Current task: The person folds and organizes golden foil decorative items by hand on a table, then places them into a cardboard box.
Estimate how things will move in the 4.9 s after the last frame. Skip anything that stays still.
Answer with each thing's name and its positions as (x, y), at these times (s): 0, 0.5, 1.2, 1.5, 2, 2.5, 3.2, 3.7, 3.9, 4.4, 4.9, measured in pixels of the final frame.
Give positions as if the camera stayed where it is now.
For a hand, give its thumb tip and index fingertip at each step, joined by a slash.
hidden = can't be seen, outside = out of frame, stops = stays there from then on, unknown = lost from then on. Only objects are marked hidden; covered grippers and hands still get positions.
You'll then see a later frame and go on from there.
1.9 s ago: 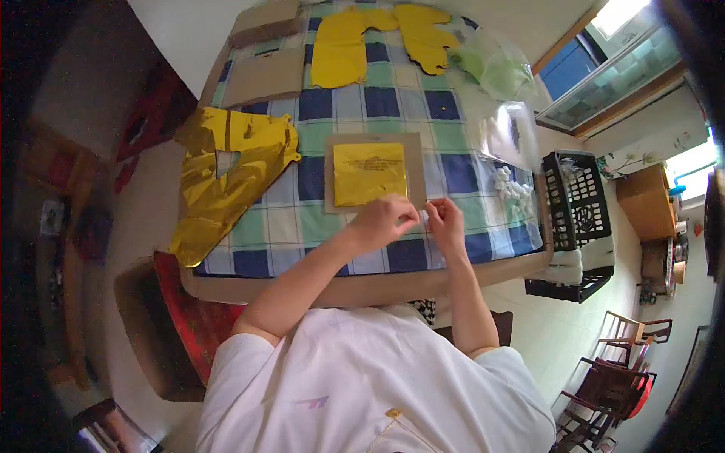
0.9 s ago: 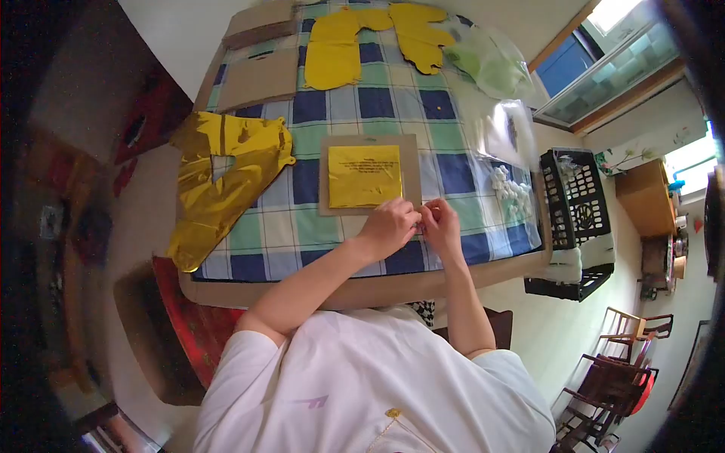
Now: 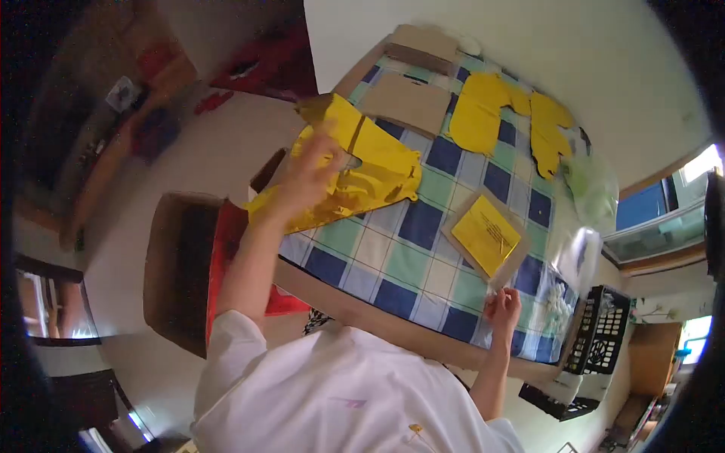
clear packet with folded gold foil balloons on card: (485, 234) (485, 241) (488, 248) (487, 245) (488, 245) (487, 246) (455, 257) (301, 270) (178, 273) (153, 262) (181, 284)
left hand: (341, 165)/(337, 157) (269, 132)/(266, 128) (439, 267)/(444, 263) (449, 256)/(450, 253) (444, 248)/(454, 242) (435, 245)/(443, 241) (416, 241)/(423, 227) (257, 254)/(262, 242) (159, 268)/(159, 260) (196, 302)/(200, 291) (203, 316)/(207, 306)
right hand: (500, 289)/(498, 293) (506, 293)/(506, 288) (499, 300)/(502, 298) (503, 293)/(507, 295) (508, 289)/(516, 284) (510, 284)/(516, 283) (490, 300)/(494, 297) (390, 276)/(387, 245) (234, 277)/(227, 265) (179, 261)/(181, 258) (206, 297)/(205, 294)

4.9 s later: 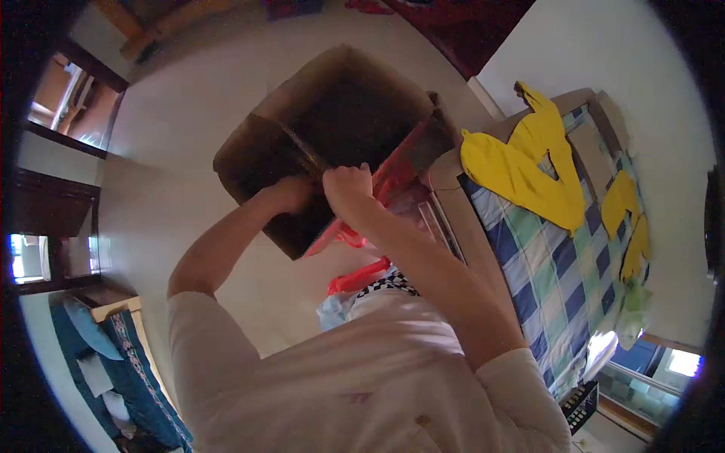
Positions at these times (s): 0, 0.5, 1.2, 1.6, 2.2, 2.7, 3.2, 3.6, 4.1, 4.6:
clear packet with folded gold foil balloons on card: (304, 153) (329, 167) (330, 171) hidden hidden hidden hidden hidden hidden hidden
gold foil letter A balloon: (552, 185) (552, 185) (552, 185) (552, 185) (552, 185) (552, 185) (559, 181) (537, 104) (420, 8) (600, 239)
left hand: (305, 206)/(312, 196) (306, 157)/(305, 155) (313, 159)/(310, 160) (323, 163)/(321, 164) (325, 164)/(327, 164) (538, 219)/(539, 216) (569, 219)/(562, 214) (546, 85)/(539, 82) outside (601, 308)/(603, 311)
right hand: (336, 189)/(333, 184) (459, 182)/(454, 170) (513, 247)/(508, 240) (513, 248)/(508, 241) (512, 251)/(509, 243) (557, 254)/(556, 249) (583, 241)/(588, 228) (565, 233)/(571, 220) (566, 232)/(572, 219) (596, 293)/(599, 284)

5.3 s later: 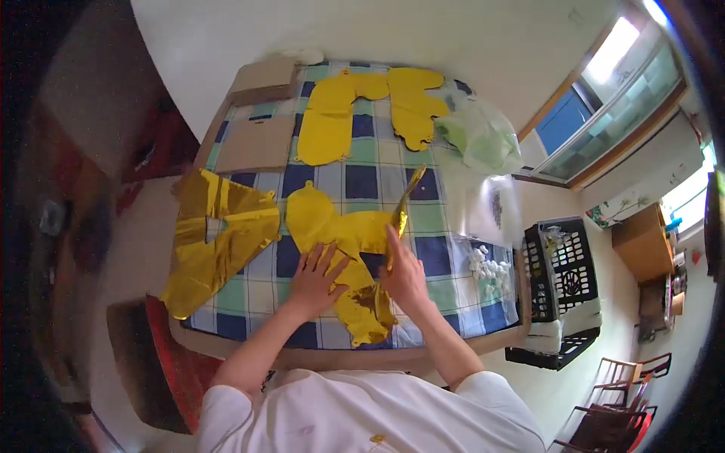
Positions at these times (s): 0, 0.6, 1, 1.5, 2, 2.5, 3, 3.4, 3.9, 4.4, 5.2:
gold foil letter A balloon: (357, 251) (370, 240) (367, 241) (321, 230) stops
gold foil letter F balloon: (416, 105) (416, 105) (415, 103) (414, 108) (417, 77) (466, 35) (448, 93) (383, 242) (371, 260) (373, 245) (374, 238)
left hand: (344, 289)/(346, 260) (333, 276)/(330, 246) (333, 273)/(328, 245) (334, 256)/(335, 234) (330, 271)/(335, 258) (327, 273)/(333, 262) (325, 280)/(330, 267) (319, 274)/(324, 261) (312, 279)/(321, 268) (317, 286)/(324, 268) (337, 303)/(346, 283)
right hand: (386, 269)/(395, 227) (430, 181)/(430, 169) (413, 141)/(417, 142) (430, 123)/(437, 125) (461, 77)/(460, 73) (508, 11)/(511, 10) (444, 136)/(444, 124) (363, 327)/(363, 318) (396, 217)/(408, 195) (386, 189)/(391, 166) (363, 273)/(358, 251)

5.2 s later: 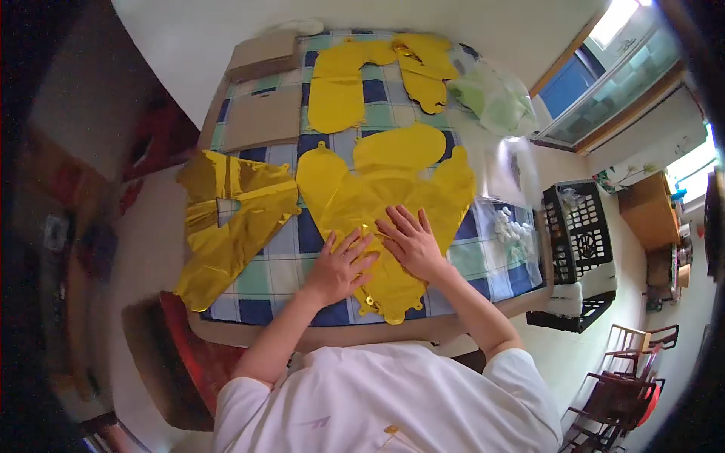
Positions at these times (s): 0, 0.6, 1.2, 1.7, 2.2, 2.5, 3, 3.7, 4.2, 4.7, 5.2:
gold foil letter L balloon: (338, 82) (338, 82) (338, 82) (338, 82) (338, 82) (337, 77) (339, 79) (357, 28) (390, 18) (407, 101) (402, 193)
left hand: (366, 274)/(375, 253) (369, 272)/(378, 254) (352, 251)/(351, 227) (352, 245)/(351, 222) (333, 129)/(333, 129) (330, 113)/(328, 112) (335, 128)/(332, 124) (340, 123)/(336, 110) (342, 53)/(301, 16) (375, 60)/(386, 41) (377, 252)/(386, 240)
right hand: (391, 241)/(385, 218) (473, 179)/(482, 162) (398, 225)/(398, 202) (398, 228)/(399, 202) (356, 131)/(344, 111) (339, 118)/(336, 118) (344, 101)/(346, 99) (376, 8)/(374, 7) outside (398, 172)/(396, 135) (439, 155)/(433, 137)

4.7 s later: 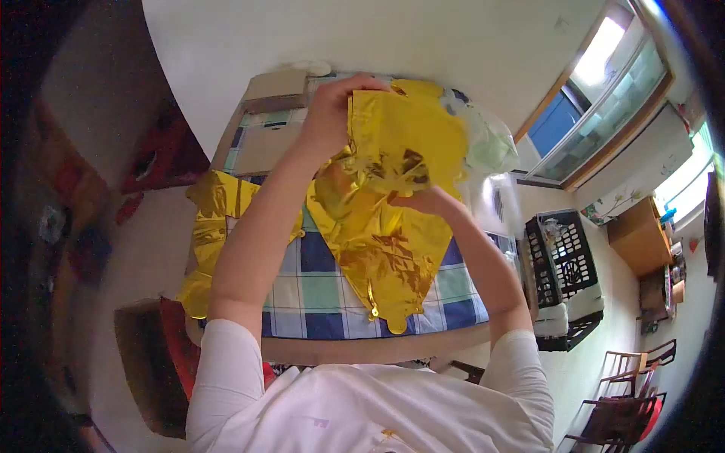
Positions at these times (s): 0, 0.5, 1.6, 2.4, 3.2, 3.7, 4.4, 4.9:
gold foil letter F balloon: (397, 249) (397, 249) (397, 249) (397, 249) (441, 203) (435, 220) (434, 210) (427, 226)
gold foil letter L balloon: (402, 142) (395, 224) (392, 229) (396, 234) (396, 232) (392, 231) (389, 220) (391, 222)
left hand: (380, 106)/(389, 93) (372, 271)/(381, 260) (403, 290)/(408, 264) (399, 273)/(398, 246) (402, 291)/(406, 266) (402, 291)/(405, 267) (404, 261)/(405, 237) (402, 265)/(401, 244)
right hand: (392, 203)/(392, 171) (428, 190)/(423, 174) (432, 240)/(432, 226) (441, 234)/(446, 222) (441, 231)/(448, 211) (422, 249)/(419, 230) (411, 251)/(408, 234) (443, 188)/(454, 190)

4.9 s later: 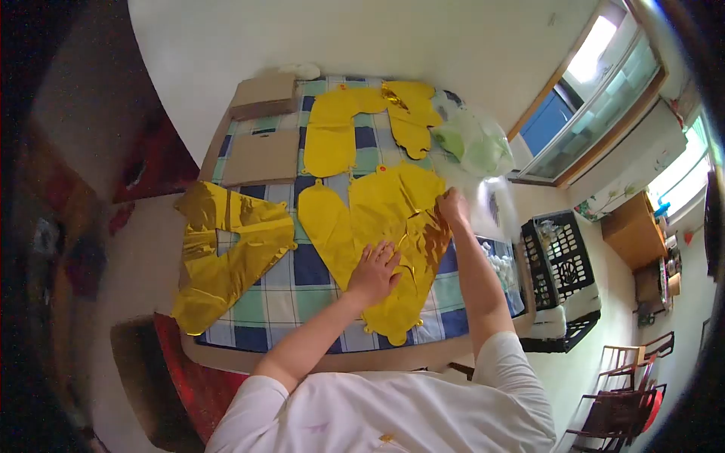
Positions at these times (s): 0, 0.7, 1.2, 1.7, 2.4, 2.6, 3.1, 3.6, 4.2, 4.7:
gold foil letter F balloon: (421, 232) (400, 242) (398, 239) (400, 234) (390, 230) (389, 230) stops
gold foil letter L balloon: (385, 230) (374, 231) (373, 229) (374, 229) (370, 229) stops
right hand: (438, 194)/(449, 195) (401, 217)/(399, 197) (402, 223)/(396, 208) (423, 186)/(433, 173) (399, 185)/(400, 171) (393, 195)/(395, 180) (385, 193)/(390, 176) (414, 192)/(423, 174) (435, 237)/(447, 217) (431, 230)/(443, 208)

